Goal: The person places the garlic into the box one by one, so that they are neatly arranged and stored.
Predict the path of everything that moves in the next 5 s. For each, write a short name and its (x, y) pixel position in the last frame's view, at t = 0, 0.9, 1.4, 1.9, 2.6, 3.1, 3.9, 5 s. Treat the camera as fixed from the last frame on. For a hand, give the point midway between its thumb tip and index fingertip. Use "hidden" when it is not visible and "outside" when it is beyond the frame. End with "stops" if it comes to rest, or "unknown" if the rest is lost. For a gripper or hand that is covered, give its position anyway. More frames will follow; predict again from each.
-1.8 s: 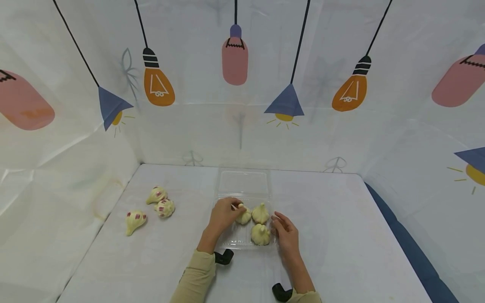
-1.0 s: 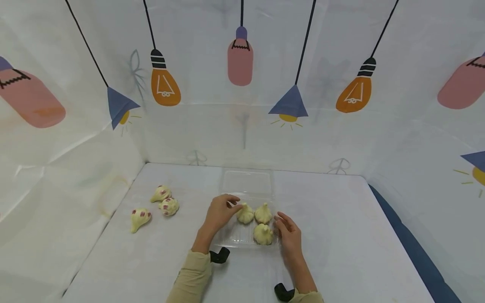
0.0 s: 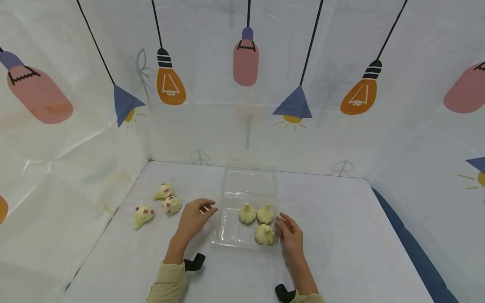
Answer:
garlic bulb with purple marks: (144, 215) (144, 215) (144, 215) (144, 215) (144, 215) (145, 216) (163, 222) (206, 219)
left hand: (215, 209) (170, 227) (151, 229) (133, 228) (133, 226) (135, 228) (154, 218) (203, 216)

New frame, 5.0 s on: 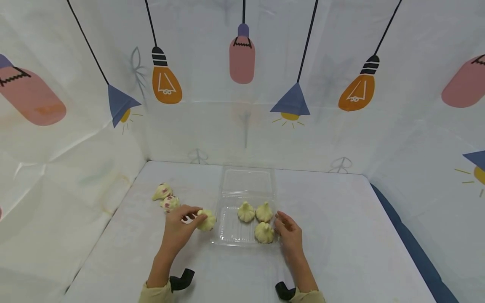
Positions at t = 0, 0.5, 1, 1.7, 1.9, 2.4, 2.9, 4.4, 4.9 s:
garlic bulb with purple marks: (206, 220) (227, 222) (236, 222) (242, 225) (243, 226) (245, 228) (246, 230) stops
left hand: (203, 217) (226, 218) (236, 219) (244, 221) (245, 222) (247, 223) stops

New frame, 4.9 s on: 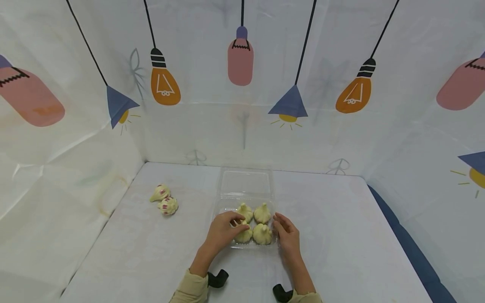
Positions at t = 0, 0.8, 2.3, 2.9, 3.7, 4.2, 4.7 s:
left hand: (247, 226) (229, 221) (158, 217) (150, 211) (157, 207) (159, 210) (161, 211)

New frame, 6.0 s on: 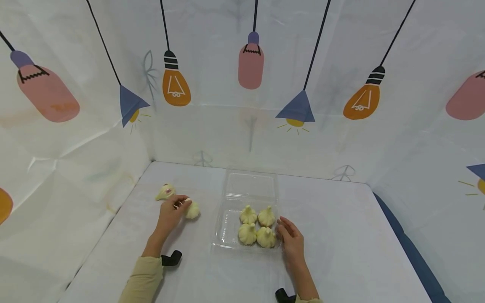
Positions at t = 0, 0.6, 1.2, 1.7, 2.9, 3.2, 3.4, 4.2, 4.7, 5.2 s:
garlic bulb with purple marks: (192, 210) (202, 208) (218, 203) (227, 204) (232, 212) stops
left hand: (188, 202) (200, 202) (217, 197) (228, 198) (233, 205) stops

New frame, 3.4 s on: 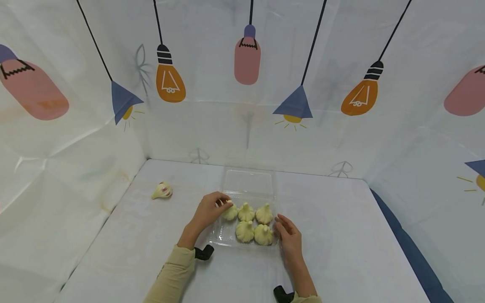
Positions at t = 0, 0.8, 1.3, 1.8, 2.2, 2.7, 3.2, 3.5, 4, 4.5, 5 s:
left hand: (231, 205) (231, 206) (231, 206) (231, 206) (231, 205) (230, 205) (230, 206) (227, 204) (215, 200) (191, 194) (167, 197)

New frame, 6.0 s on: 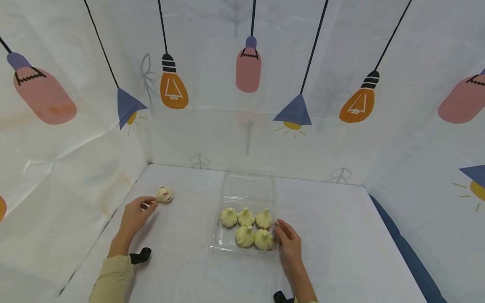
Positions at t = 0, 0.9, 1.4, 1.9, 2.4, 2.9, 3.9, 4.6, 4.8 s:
garlic bulb with purple marks: (164, 194) (164, 194) (164, 194) (164, 194) (164, 195) (164, 195) (170, 196) (183, 208) (188, 210)
left hand: (153, 203) (153, 203) (151, 201) (154, 201) (154, 203) (153, 204) (157, 198) (177, 205) (182, 208)

